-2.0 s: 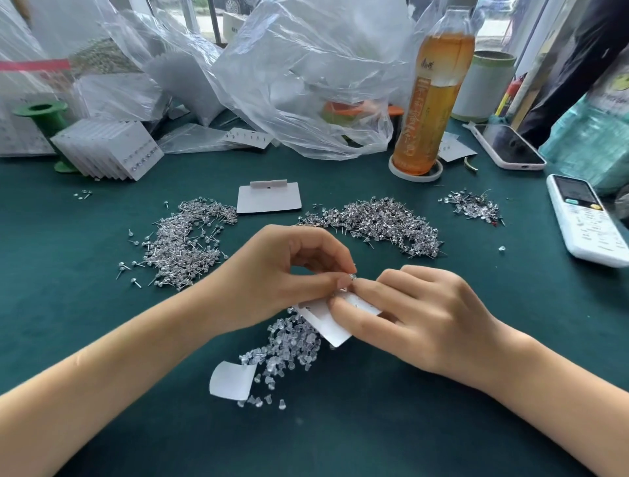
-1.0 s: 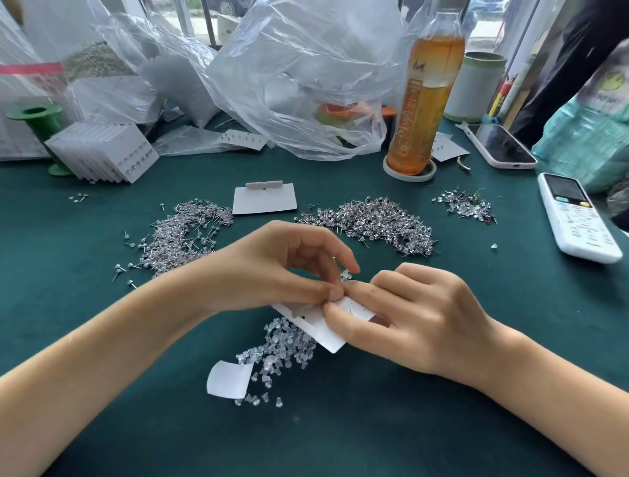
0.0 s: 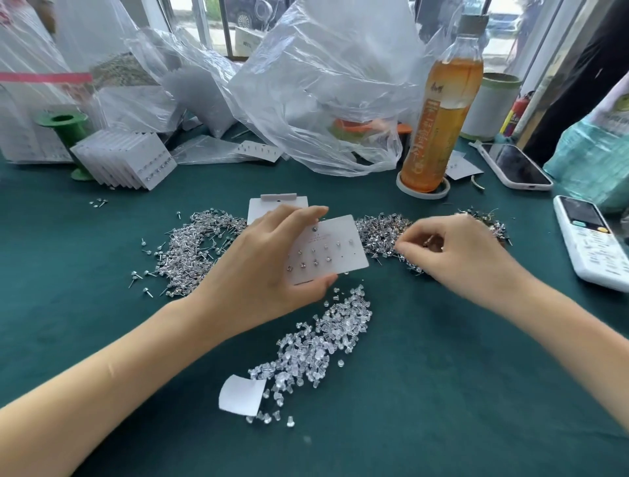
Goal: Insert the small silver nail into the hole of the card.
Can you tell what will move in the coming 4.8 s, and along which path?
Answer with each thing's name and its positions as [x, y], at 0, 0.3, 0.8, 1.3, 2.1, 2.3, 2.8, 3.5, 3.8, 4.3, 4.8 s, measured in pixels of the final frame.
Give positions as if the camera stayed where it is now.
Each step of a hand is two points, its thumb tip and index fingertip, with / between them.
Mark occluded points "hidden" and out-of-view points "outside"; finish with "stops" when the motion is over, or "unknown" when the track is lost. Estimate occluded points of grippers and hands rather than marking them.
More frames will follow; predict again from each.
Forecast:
white earring card: [326, 250] [324, 258] [330, 268] [339, 269] [339, 267] [338, 267] [328, 260] stops
small silver stud nail: hidden hidden [374, 243] [357, 264] [367, 260] [366, 260] [353, 252] [356, 257] [360, 259] [358, 254] hidden
small silver stud nail: hidden hidden hidden hidden hidden hidden hidden [376, 246] [365, 260] [364, 259] hidden
left hand: [337, 281]/[330, 212] [335, 288]/[331, 218] [340, 299]/[340, 222] [351, 298]/[346, 218] [355, 297]/[347, 218] [353, 296]/[346, 218] [342, 288]/[332, 214] [343, 292]/[338, 216] [346, 295]/[334, 198] stops
right hand: [397, 244]/[398, 253] [365, 249]/[378, 252] [379, 243]/[371, 239] [369, 267]/[349, 263] [357, 271]/[367, 260] [378, 243]/[383, 236] [376, 250]/[381, 250] [376, 242]/[378, 239] [368, 251]/[369, 248] [368, 256]/[367, 253] [355, 252]/[346, 261]

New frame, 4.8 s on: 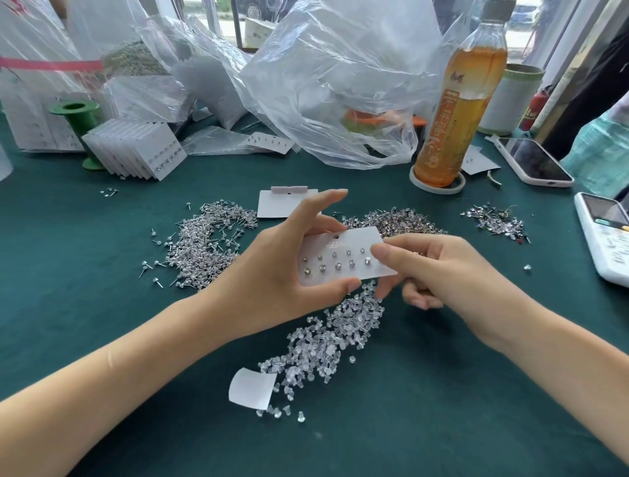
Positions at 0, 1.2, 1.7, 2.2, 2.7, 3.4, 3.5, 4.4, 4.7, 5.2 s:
white earring card: [346, 256] [401, 227] [379, 260] [350, 322] [352, 321] [354, 324] [352, 325] [355, 331] [356, 328] [357, 325]
left hand: [360, 286]/[350, 190] [340, 293]/[345, 288] [338, 257]/[338, 252] [374, 291]/[374, 291] [373, 291]/[372, 293] [375, 300]/[374, 301] [377, 301]/[376, 303] [380, 310]/[381, 314] [381, 304]/[380, 304] [380, 301]/[381, 304]
right hand: [373, 246]/[362, 255] [421, 241]/[416, 222] [412, 265]/[399, 264] [392, 293]/[366, 304] [393, 288]/[367, 298] [388, 296]/[368, 303] [386, 297]/[368, 303] [389, 302]/[367, 307] [393, 298]/[369, 301] [392, 298]/[368, 301]

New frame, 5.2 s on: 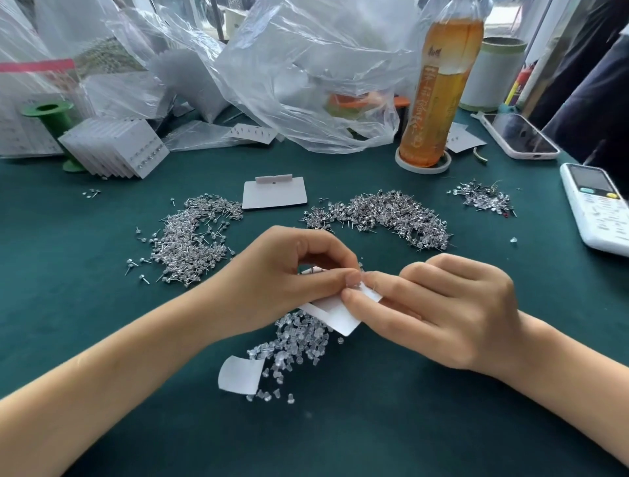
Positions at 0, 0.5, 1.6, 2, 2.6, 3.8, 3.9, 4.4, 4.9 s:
white earring card: [339, 305] [337, 310] [387, 203] [328, 299] [322, 310] [303, 303] [307, 305] [310, 314] [312, 318]
left hand: [360, 280]/[362, 283] [361, 286]/[363, 286] [335, 266]/[341, 264] [334, 240]/[340, 233] [357, 284]/[370, 269] [341, 283]/[358, 271] [343, 283]/[357, 270] [343, 290]/[355, 276] [344, 295]/[359, 284]
right hand: [372, 276]/[349, 281] [374, 277]/[350, 291] [404, 219]/[409, 203] [374, 271]/[353, 279] [363, 274]/[340, 285] [357, 279]/[330, 280] [360, 274]/[332, 280] [358, 279]/[330, 288] [358, 281]/[329, 293]

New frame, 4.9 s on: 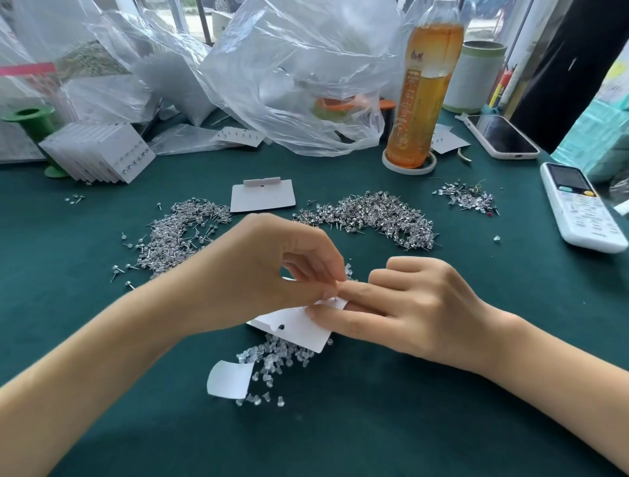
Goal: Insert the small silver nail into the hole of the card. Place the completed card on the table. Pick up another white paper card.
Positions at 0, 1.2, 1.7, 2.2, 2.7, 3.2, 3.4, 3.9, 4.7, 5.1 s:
white earring card: [300, 321] [327, 231] [270, 182] [157, 162] [140, 164] [135, 159] [128, 147] [130, 152] stops
white earring card: [262, 196] [262, 196] [262, 196] [262, 196] [262, 196] [262, 196] [262, 196] [256, 193] [251, 163] [267, 159]
left hand: [332, 297]/[346, 285] [272, 252]/[293, 247] [227, 190]/[223, 203] [126, 166]/[134, 176] [113, 158]/[114, 173] [107, 152]/[110, 178] [109, 140]/[108, 168] [249, 209]/[247, 195] [207, 159]/[267, 140] [276, 197]/[251, 115]
right hand: [346, 282]/[317, 295] [362, 243]/[355, 218] [286, 171]/[286, 149] [163, 147]/[161, 134] [128, 155]/[145, 140] [126, 148]/[145, 129] [133, 120]/[135, 120] [258, 208]/[272, 198] [261, 172]/[256, 161] [270, 172]/[270, 170]

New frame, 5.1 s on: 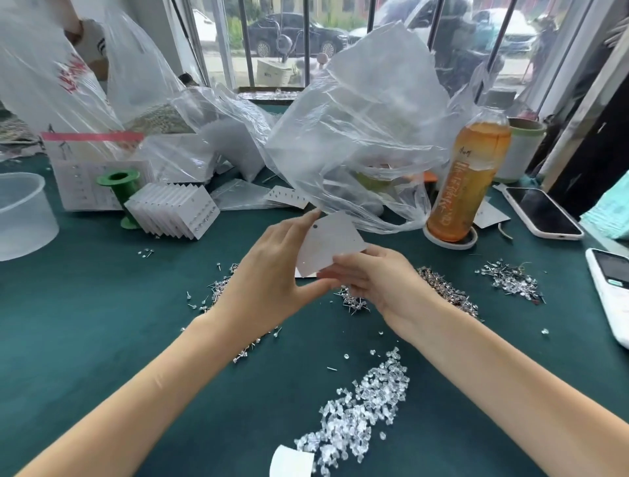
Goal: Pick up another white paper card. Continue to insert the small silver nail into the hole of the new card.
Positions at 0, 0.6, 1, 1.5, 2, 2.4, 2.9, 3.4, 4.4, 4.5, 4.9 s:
white earring card: [329, 243] [226, 268] [235, 269] [237, 273] [242, 278] [248, 285] [270, 313] [270, 312] [270, 312] [270, 312] [268, 301]
small silver stud nail: hidden hidden hidden [250, 314] [252, 312] [253, 298] [242, 304] [239, 310] [240, 307] [239, 310] [236, 306]
left hand: [337, 281]/[320, 208] [238, 289]/[219, 233] [242, 290]/[222, 235] [248, 296]/[227, 240] [253, 302]/[234, 244] [259, 313]/[242, 247] [280, 337]/[271, 259] [282, 335]/[258, 238] [283, 333]/[256, 237] [283, 333]/[256, 238] [278, 324]/[243, 232]
right hand: [332, 257]/[332, 256] [260, 317]/[264, 296] [231, 341]/[231, 324] [254, 318]/[247, 316] [257, 309]/[253, 317] [259, 303]/[250, 299] [241, 308]/[243, 312] [240, 309]/[245, 315] [239, 305]/[244, 311] [240, 308]/[243, 312] [250, 266]/[253, 280]

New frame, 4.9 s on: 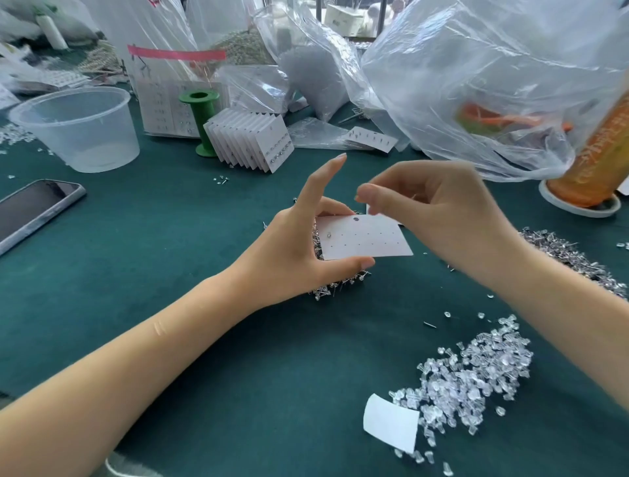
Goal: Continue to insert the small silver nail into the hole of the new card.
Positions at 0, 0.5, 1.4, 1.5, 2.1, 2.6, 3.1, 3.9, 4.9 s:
white earring card: [363, 237] [341, 220] [370, 254] [374, 256] [375, 258] [387, 258] [457, 281] outside [598, 344]
small silver stud nail: [328, 236] [311, 224] [337, 247] [340, 250] [341, 251] [350, 251] hidden hidden hidden
small silver stud nail: hidden [362, 274] [367, 226] [363, 231] [356, 245] [365, 252] hidden hidden hidden
left hand: [374, 263]/[346, 151] [354, 245]/[326, 148] [378, 280]/[362, 166] [379, 282]/[365, 168] [381, 283]/[367, 170] [394, 281]/[375, 164] [464, 318]/[472, 170] [477, 272]/[480, 272] [526, 308]/[523, 311]
right hand: [356, 188]/[357, 206] [357, 277]/[362, 274] [361, 228]/[360, 230] [358, 235]/[357, 236] [353, 245]/[352, 248] [365, 237]/[362, 216] [410, 266]/[407, 263] [597, 295]/outside [576, 323]/outside

